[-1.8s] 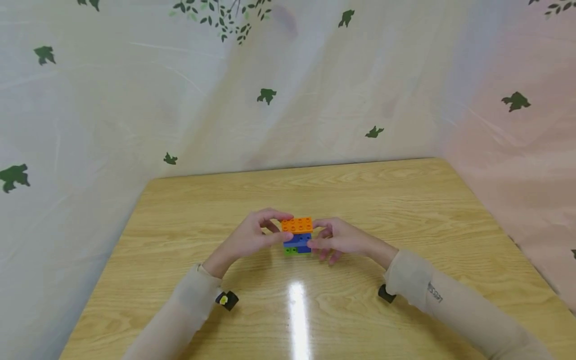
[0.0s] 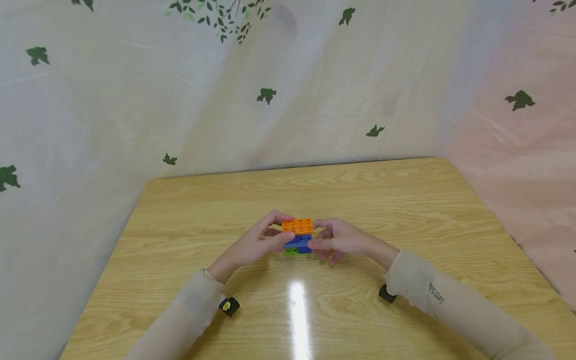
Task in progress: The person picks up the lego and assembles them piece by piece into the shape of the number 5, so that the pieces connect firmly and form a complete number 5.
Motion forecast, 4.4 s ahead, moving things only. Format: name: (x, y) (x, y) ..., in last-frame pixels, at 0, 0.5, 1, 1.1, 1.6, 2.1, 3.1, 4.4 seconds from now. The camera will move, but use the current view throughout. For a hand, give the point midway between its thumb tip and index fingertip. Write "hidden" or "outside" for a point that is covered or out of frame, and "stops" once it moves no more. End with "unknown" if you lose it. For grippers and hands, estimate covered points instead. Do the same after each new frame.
orange, blue and green lego assembly: (298, 236) (305, 227) (305, 228) (305, 229) (304, 233) (305, 233) (305, 231) (306, 220)
left hand: (294, 228) (302, 220) (302, 222) (302, 222) (300, 222) (296, 221) (297, 225) (295, 202)
right hand: (307, 238) (312, 228) (313, 229) (312, 229) (312, 231) (314, 219) (314, 220) (311, 197)

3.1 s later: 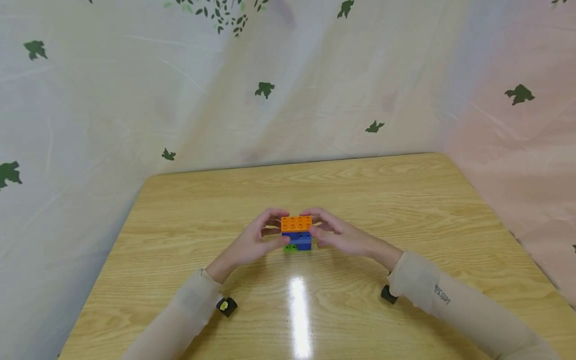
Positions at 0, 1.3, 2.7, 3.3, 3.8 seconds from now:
orange, blue and green lego assembly: (297, 233) (299, 222) (297, 215) stops
left hand: (290, 226) (289, 202) stops
right hand: (307, 221) (305, 197) (304, 195) (305, 198) (301, 202)

